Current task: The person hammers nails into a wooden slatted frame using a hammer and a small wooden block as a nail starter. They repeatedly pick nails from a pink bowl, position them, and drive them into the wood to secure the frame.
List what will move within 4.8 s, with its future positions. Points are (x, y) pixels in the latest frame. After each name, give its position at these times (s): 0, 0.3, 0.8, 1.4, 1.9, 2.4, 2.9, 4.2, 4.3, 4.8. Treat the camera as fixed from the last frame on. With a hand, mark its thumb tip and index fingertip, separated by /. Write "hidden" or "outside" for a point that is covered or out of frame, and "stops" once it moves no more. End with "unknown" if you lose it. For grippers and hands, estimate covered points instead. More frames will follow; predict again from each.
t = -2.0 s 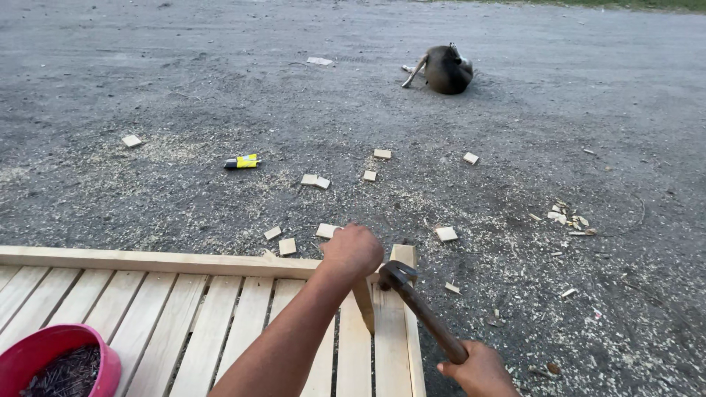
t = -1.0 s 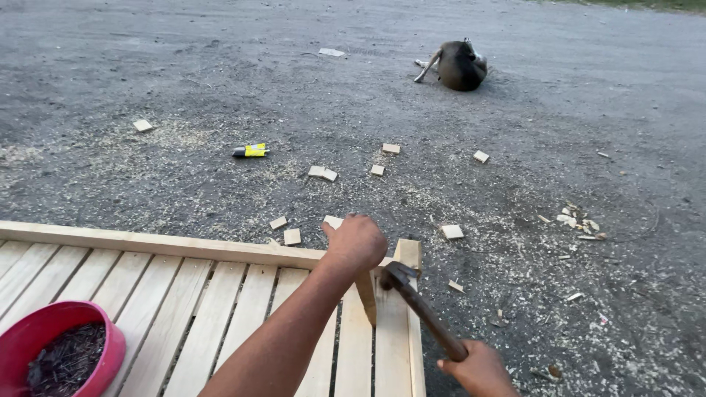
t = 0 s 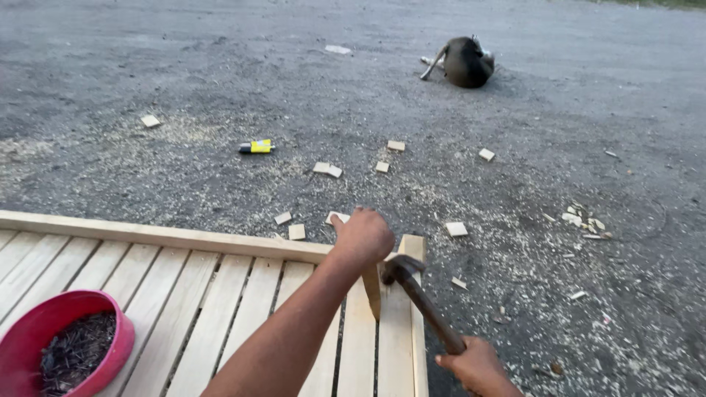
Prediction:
claw hammer with wooden handle: (420, 299) (422, 294) (427, 290) (415, 300) (416, 300) (417, 298) (402, 310) (345, 312) (335, 313) (339, 303)
loose flat wooden slat: (372, 286) (372, 284) (374, 285) (372, 285) (373, 286) (374, 286) (368, 313) (219, 317) (218, 315) (219, 325)
left hand: (381, 243)/(379, 239) (391, 238)/(379, 234) (391, 235)/(383, 231) (387, 235)/(382, 229) (385, 236)/(382, 228) (386, 233)/(384, 230) (409, 260)/(412, 239) (307, 306)/(313, 302) (305, 310)/(306, 299) (327, 299)/(298, 280)
right hand: (440, 361)/(450, 357) (443, 356)/(452, 347) (447, 357)/(454, 349) (441, 363)/(448, 347) (440, 361)/(448, 345) (442, 362)/(449, 348) (389, 341)/(403, 351) (331, 331)/(331, 341) (316, 335)/(311, 348) (386, 332)/(382, 330)

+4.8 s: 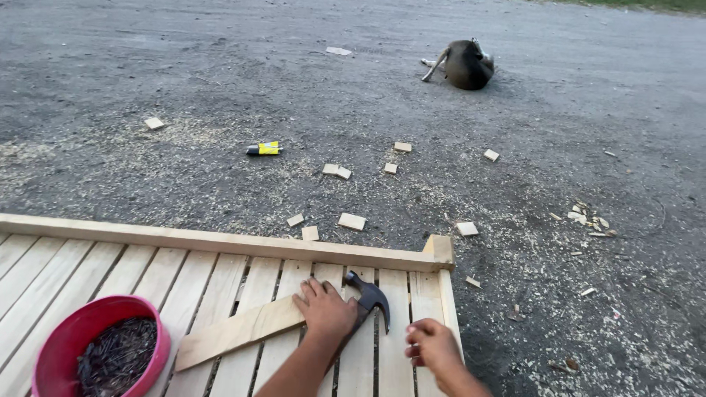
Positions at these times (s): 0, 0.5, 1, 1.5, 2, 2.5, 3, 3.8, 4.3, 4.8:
right hand: (411, 331)/(406, 329) (400, 292)/(393, 287) (381, 290)/(383, 287) (378, 274)/(390, 278) (387, 278)/(393, 280) (390, 281)/(390, 283) (386, 286)/(390, 287) (388, 287)/(392, 289) (389, 297)/(391, 299) (406, 282)/(408, 285)

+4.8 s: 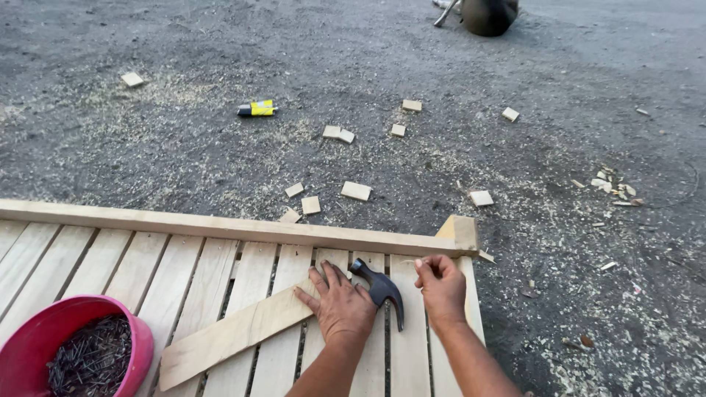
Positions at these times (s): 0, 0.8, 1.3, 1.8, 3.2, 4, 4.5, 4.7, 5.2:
right hand: (418, 262)/(420, 266) (454, 261)/(451, 259) (437, 296)/(432, 270) (436, 280)/(445, 260) (431, 278)/(441, 261) (461, 233)/(463, 211) (439, 281)/(440, 264) (438, 281)/(437, 264) (440, 279)/(437, 269)

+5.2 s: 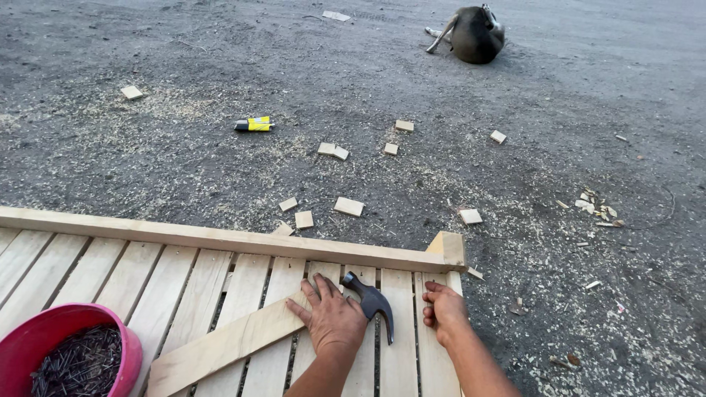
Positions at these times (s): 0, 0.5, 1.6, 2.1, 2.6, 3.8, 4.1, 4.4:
right hand: (429, 296)/(426, 285) (426, 297)/(426, 284) (426, 295)/(427, 282) (431, 299)/(424, 288) (426, 315)/(424, 296) (427, 307)/(421, 294) (427, 291)/(422, 297) (425, 288)/(422, 277)

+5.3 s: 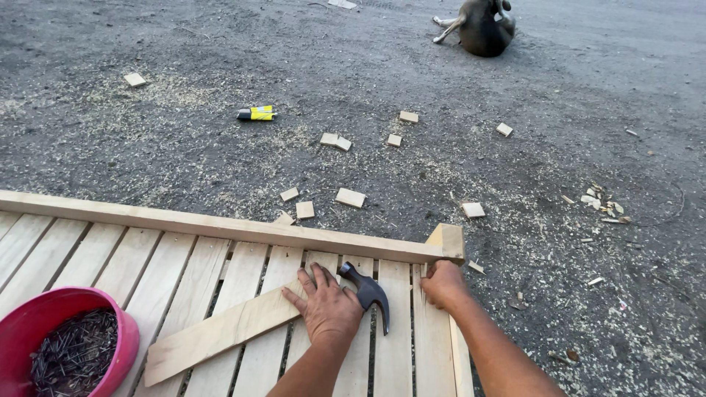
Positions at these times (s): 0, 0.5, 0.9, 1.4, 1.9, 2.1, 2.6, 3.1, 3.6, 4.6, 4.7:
long thin wood splinter: (426, 275) (427, 282) (428, 288) (427, 313) (422, 311) (419, 310) (414, 309) (385, 179) (355, 219) stops
right hand: (420, 280)/(428, 281) (427, 280)/(428, 284) (428, 284)/(432, 286) (431, 314)/(428, 308) (420, 334)/(415, 332) (415, 342)/(411, 340) (412, 307)/(414, 305) (442, 263)/(433, 255) (424, 289)/(421, 275) (425, 270)/(420, 271) (426, 264)/(421, 266)

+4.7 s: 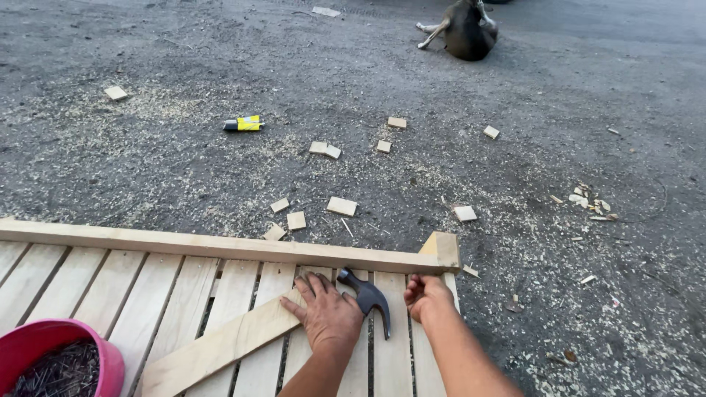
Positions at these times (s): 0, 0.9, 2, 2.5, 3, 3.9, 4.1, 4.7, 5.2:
right hand: (420, 271)/(415, 273) (415, 284)/(414, 290) (418, 273)/(422, 279) (415, 285)/(422, 289) (407, 286)/(413, 276) (426, 282)/(424, 279) (433, 285)/(430, 283) (427, 286)/(422, 283) (420, 274)/(424, 277)

